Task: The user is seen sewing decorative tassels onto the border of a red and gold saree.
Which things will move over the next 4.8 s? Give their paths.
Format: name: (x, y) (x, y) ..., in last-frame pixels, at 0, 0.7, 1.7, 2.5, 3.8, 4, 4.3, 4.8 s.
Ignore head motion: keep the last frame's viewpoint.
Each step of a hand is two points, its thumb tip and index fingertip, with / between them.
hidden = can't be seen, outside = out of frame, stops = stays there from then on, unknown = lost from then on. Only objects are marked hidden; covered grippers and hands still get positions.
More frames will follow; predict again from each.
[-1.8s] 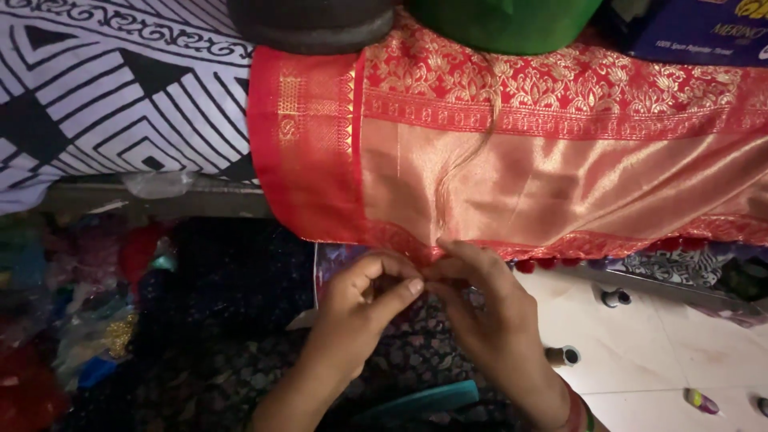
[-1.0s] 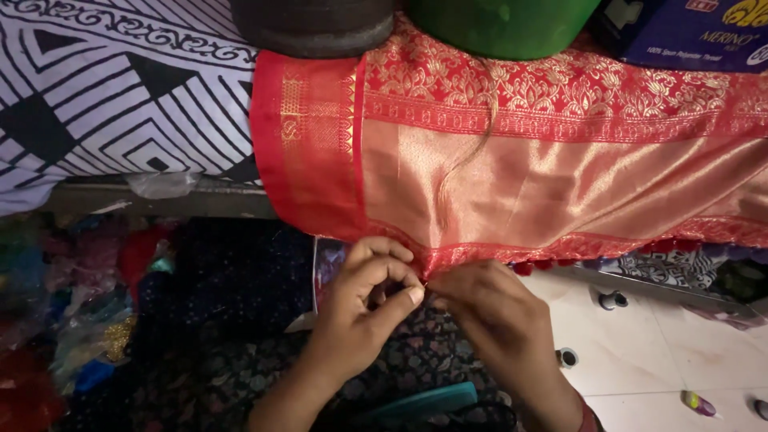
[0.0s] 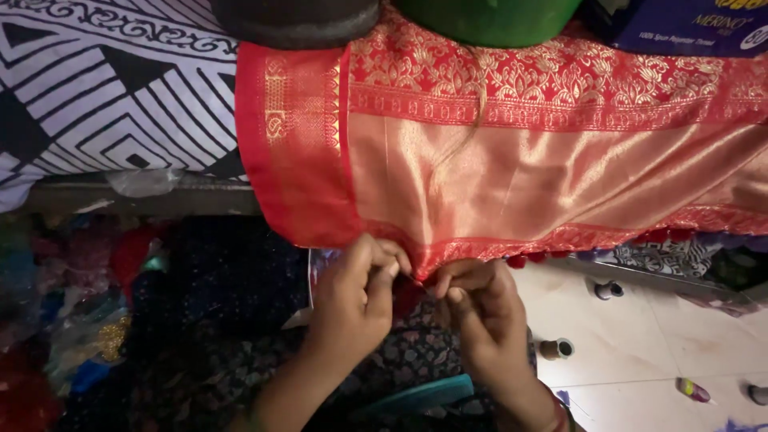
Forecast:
red and gold saree: (480, 149) (491, 157) (491, 167) (499, 147) (486, 158) stops
black-handled scissors: hidden hidden (520, 396) (557, 345) (512, 379) hidden hidden hidden
red thread bundle: (408, 298) (414, 291) hidden (414, 299) (392, 336) (362, 391) (350, 403) (374, 311)
left hand: (394, 265)/(391, 268) (401, 283)/(396, 273) (402, 286)/(397, 290) (427, 253)/(430, 250) (376, 354)/(388, 366) (344, 431)/outside outside (322, 339)/(317, 313)
right hand: (454, 291)/(456, 281) (459, 404)/(449, 384) outside (571, 415)/(585, 392) (568, 414)/(548, 399) outside (410, 371)/(390, 362) (448, 293)/(444, 282)

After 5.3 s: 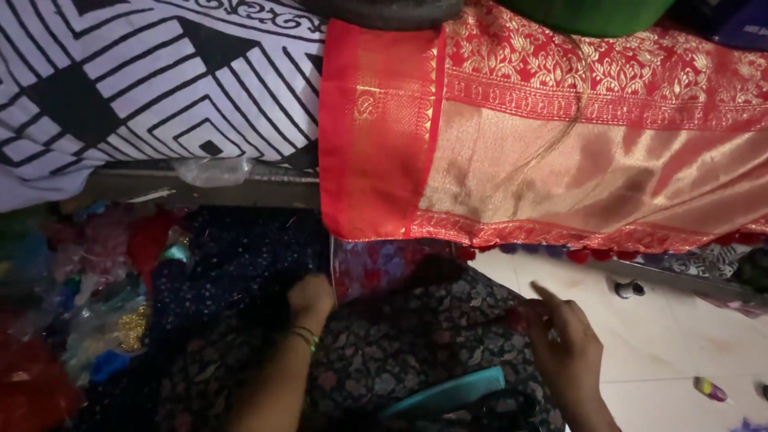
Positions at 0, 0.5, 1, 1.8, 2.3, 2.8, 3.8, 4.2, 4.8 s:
red and gold saree: (534, 139) (534, 139) (534, 139) (534, 139) (568, 139) (571, 137) (538, 134) stops
black-handled scissors: hidden hidden hidden hidden hidden hidden hidden (620, 389) (645, 329)
red thread bundle: (510, 319) (487, 297) (479, 298) (607, 328) (465, 321) (535, 305) (535, 348) stops
tray of red and purple thread scraps: (386, 266) (375, 268) (353, 277) stops
left hand: (323, 285)/(321, 289) (325, 284)/(312, 292) (402, 333)/(399, 316) (448, 292)/(439, 261) (476, 235)/(488, 255) (495, 263)/(508, 260) (505, 255)/(503, 250) (515, 269)/(512, 251) (513, 282)/(513, 252)
right hand: (528, 311)/(541, 285) (535, 326)/(536, 314) (518, 321)/(517, 308) (726, 313)/(711, 311) (505, 332)/(503, 320) (615, 302)/(610, 291) unknown

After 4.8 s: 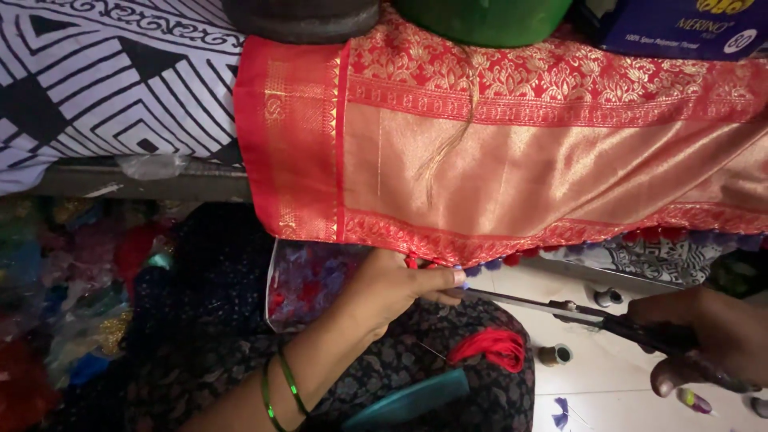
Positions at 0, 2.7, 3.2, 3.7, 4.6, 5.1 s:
red and gold saree: (474, 144) (479, 138) (471, 136) (467, 142) (455, 139) (455, 139)
red thread bundle: (492, 348) (492, 348) (492, 348) (492, 348) (455, 347) (522, 339)
left hand: (456, 274)/(460, 248) (425, 251)/(435, 246) (426, 250)/(438, 256) (418, 265)/(422, 244) (427, 369)/(419, 356) (341, 296)/(335, 283)

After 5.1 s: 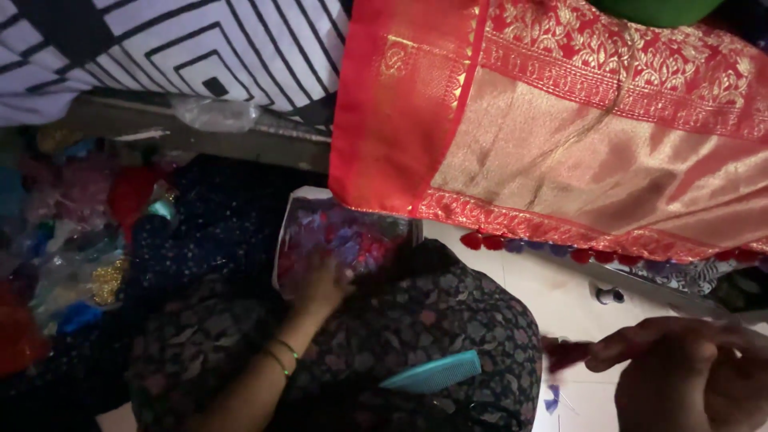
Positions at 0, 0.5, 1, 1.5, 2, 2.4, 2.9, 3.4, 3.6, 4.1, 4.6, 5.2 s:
red and gold saree: (558, 130) (558, 130) (558, 130) (581, 142) (582, 142) (586, 147) (586, 147) (576, 145) (572, 149) (584, 148) (595, 143) (606, 157)
red thread bundle: (566, 353) (564, 337) (561, 324) hidden hidden hidden hidden hidden hidden hidden hidden (472, 308)
left hand: (351, 271)/(345, 257) (489, 378)/(504, 321) (426, 283)/(411, 275) (459, 272)/(464, 260) (464, 284)/(471, 257) (466, 289)/(473, 268) (468, 290)/(470, 259) (478, 268)/(485, 272) (488, 258)/(492, 240) (472, 285)/(482, 306) (470, 271)/(491, 272) (482, 273)/(499, 299)
right hand: (705, 333)/(680, 326) (492, 343)/(492, 335) (717, 315)/(694, 306) (470, 280)/(458, 283) (478, 291)/(473, 278) (475, 290)/(470, 278) (477, 292)/(476, 276) (460, 295)/(453, 281) (475, 303)/(466, 278) (480, 303)/(478, 291) (525, 301)/(528, 300) (547, 264)/(549, 266)

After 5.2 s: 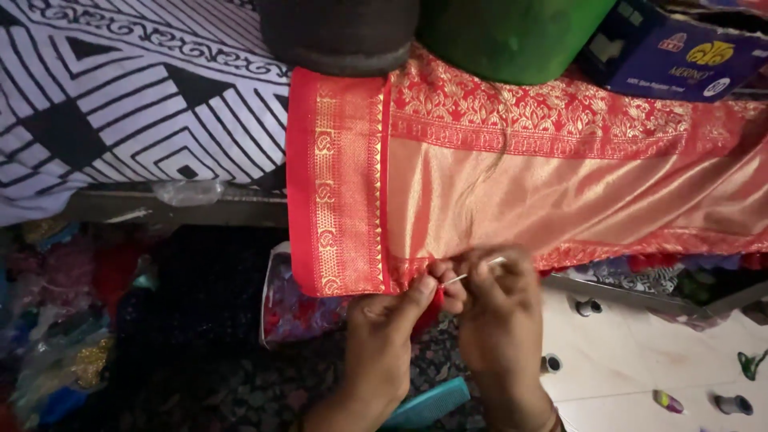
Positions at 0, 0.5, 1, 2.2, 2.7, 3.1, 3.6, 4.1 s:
red and gold saree: (492, 173) (491, 167) (506, 158) (484, 152) (485, 157) (462, 157) (465, 152) (477, 154)
teal comb: (430, 402) (430, 402) (430, 402) (430, 402) (430, 402) (430, 402) (387, 405) (430, 317)
red thread bundle: (430, 312) (429, 307) (443, 299) (408, 327) (399, 294) (386, 297) (370, 301) (395, 286)
sewing needle: (468, 274) (451, 281) (497, 248) hidden hidden hidden hidden hidden
left hand: (427, 279)/(446, 299) (426, 283)/(443, 297) (431, 266)/(456, 275) (409, 280)/(421, 281) (382, 291)/(388, 286) (407, 264)/(403, 233) (405, 254)/(406, 257) (403, 261)/(404, 267)
right hand: (481, 263)/(483, 265) (479, 266)/(477, 263) (497, 245)/(496, 250) (418, 386)/(412, 387) (412, 260)/(401, 267) (434, 300)/(439, 290) (410, 400)/(404, 390) (468, 314)/(443, 297)

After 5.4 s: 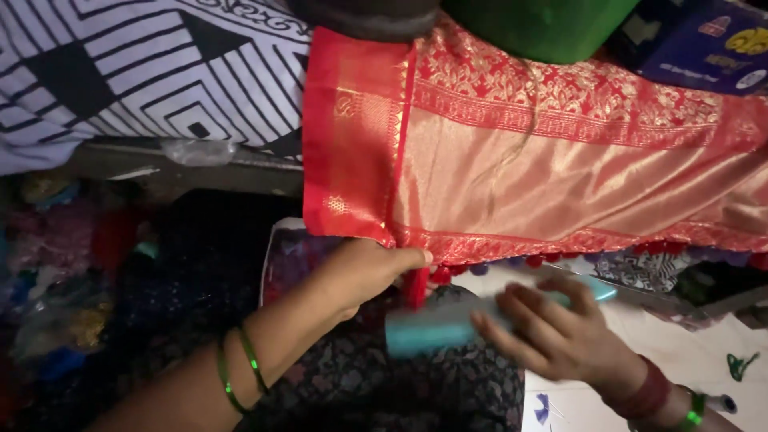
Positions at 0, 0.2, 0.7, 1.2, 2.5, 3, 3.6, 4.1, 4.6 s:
teal comb: (470, 320) (471, 282) (394, 403) (397, 386) stops
red thread bundle: (416, 286) (404, 304) (418, 291) (393, 330) (426, 282) (415, 287) (415, 287) (414, 295) hidden
left hand: (423, 260)/(420, 271) (423, 259)/(424, 263) (417, 272)/(426, 280) (409, 285)/(403, 274) (427, 262)/(433, 256) (425, 262)/(426, 257) (429, 262)/(428, 260) (431, 263)/(429, 262) (435, 265)/(444, 274)
right hand: (489, 316)/(474, 305) (493, 312)/(477, 285) (430, 414)/(416, 383) (425, 264)/(413, 277) (569, 197)/(575, 199) (566, 127)/(558, 109) (588, 107)/(575, 95) (584, 128)/(577, 124) (469, 334)/(452, 327)

